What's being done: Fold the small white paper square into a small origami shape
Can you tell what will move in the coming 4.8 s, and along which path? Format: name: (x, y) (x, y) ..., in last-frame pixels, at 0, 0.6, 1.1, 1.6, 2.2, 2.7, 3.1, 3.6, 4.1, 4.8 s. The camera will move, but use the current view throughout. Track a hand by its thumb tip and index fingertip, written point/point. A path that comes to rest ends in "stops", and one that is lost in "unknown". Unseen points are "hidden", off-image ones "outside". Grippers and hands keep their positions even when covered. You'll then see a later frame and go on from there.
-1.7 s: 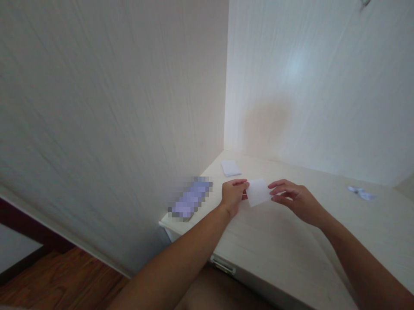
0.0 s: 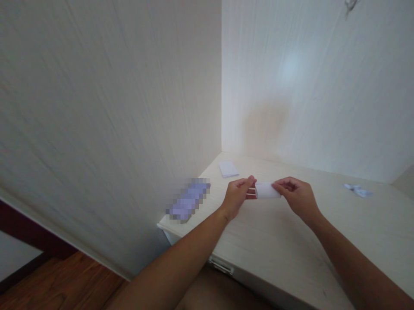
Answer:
left hand: (254, 178)/(258, 184) (259, 189)/(258, 185) (258, 187)/(256, 185) (257, 186)/(256, 184) (258, 188)/(256, 184) (258, 188)/(256, 183) (259, 188)/(256, 184) (259, 188)/(257, 184) (259, 189)/(258, 185) (262, 192)/(261, 190)

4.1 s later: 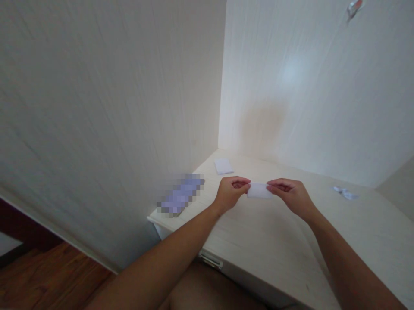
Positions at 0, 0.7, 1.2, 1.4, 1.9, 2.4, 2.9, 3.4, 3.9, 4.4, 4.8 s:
left hand: (252, 187)/(251, 184) (255, 191)/(254, 188) (255, 192)/(255, 190) (255, 192)/(256, 190) (256, 194)/(257, 192) (257, 195)/(257, 192) (256, 193)/(257, 192) (255, 191)/(255, 187) (254, 191)/(252, 185) stops

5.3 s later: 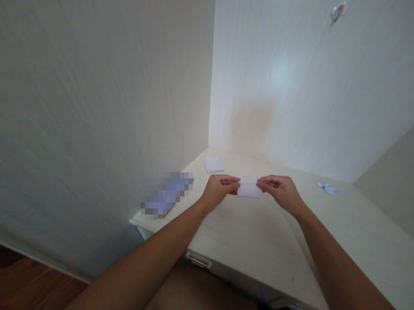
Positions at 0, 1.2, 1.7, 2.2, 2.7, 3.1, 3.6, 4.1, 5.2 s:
small white paper sheet: (249, 189) (249, 188) (248, 199) (246, 204) (248, 191) stops
left hand: (243, 186)/(241, 182) (242, 183)/(239, 181) (246, 194)/(245, 191) (244, 195)/(243, 191) (244, 183)/(245, 189) (243, 184)/(242, 189) (242, 183)/(241, 189) (244, 183)/(241, 191) (248, 193)/(245, 200)
right hand: (258, 185)/(257, 183) (258, 185)/(257, 183) (252, 195)/(251, 198) (249, 196)/(249, 203) (252, 185)/(251, 192) (251, 186)/(253, 193) (251, 185)/(250, 191) (253, 183)/(254, 190) (253, 184)/(254, 191)

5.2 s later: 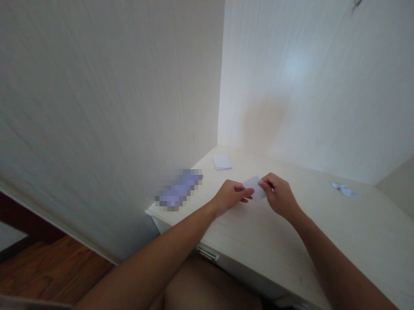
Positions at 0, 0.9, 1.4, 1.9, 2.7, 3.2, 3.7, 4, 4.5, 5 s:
small white paper sheet: (255, 188) (255, 189) (275, 178) (259, 184) (256, 182) (259, 181) (251, 180) (250, 175) stops
left hand: (255, 190)/(252, 197) (260, 198)/(255, 202) (260, 200)/(258, 201) (261, 201)/(258, 206) (261, 197)/(258, 202) (260, 198)/(258, 201) (255, 192)/(253, 197) (256, 187)/(255, 193) (252, 187)/(249, 193) (250, 187)/(249, 191)
right hand: (261, 182)/(262, 188) (261, 183)/(261, 190) (280, 172)/(279, 177) (273, 175)/(272, 181) (263, 178)/(261, 183) (266, 177)/(267, 183) (259, 181)/(258, 187) (253, 186)/(256, 193) (254, 186)/(257, 194) (253, 187)/(258, 196)

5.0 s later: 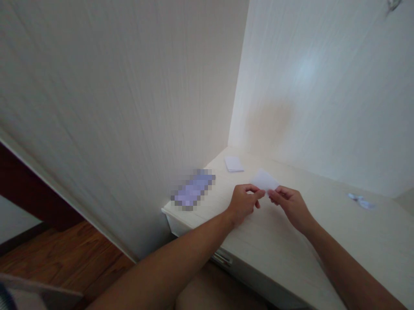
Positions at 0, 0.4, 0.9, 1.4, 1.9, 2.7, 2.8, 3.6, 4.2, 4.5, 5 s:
small white paper sheet: (265, 182) (265, 182) (265, 182) (265, 181) (265, 182) (266, 180) (265, 181) (265, 192) (260, 196) (256, 205) (257, 201)
left hand: (266, 192)/(264, 196) (266, 191)/(265, 196) (267, 192)/(264, 196) (261, 186)/(258, 188) (258, 183)/(256, 185) (265, 188)/(263, 190) (265, 188)/(263, 192) (259, 187)/(259, 182) (261, 194)/(260, 181) (261, 201)/(259, 192) (258, 199)/(257, 191)
right hand: (269, 192)/(273, 202) (267, 195)/(270, 202) (267, 195)/(271, 202) (266, 194)/(270, 202) (267, 195)/(271, 201) (268, 193)/(271, 201) (265, 195)/(267, 202) (270, 194)/(271, 192) (268, 196)/(268, 191) (264, 199)/(263, 196) (262, 202)/(264, 201)

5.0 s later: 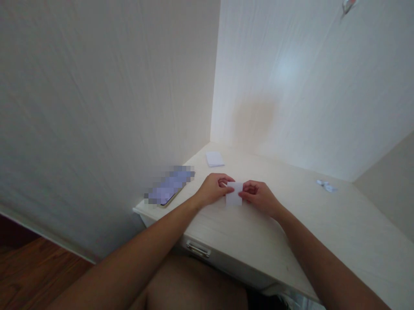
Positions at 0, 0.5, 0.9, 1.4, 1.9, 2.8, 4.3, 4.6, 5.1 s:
small white paper sheet: (234, 194) (231, 187) (231, 186) (236, 181) (237, 181) (238, 182) (237, 186) (236, 187) (236, 189)
left hand: (235, 192)/(235, 184) (236, 188)/(235, 185) (237, 187)/(235, 183) (236, 181)/(233, 175) (238, 180)/(236, 174) (236, 181)/(235, 177) (237, 185)/(236, 181) (237, 185)/(237, 183) (238, 187)/(238, 185)
right hand: (239, 194)/(241, 193) (240, 190)/(239, 186) (238, 195)/(235, 190) (242, 184)/(242, 189) (242, 182)/(242, 186) (242, 183)/(242, 179) (242, 185)/(240, 182) (241, 186)/(238, 184) (241, 188)/(238, 186)

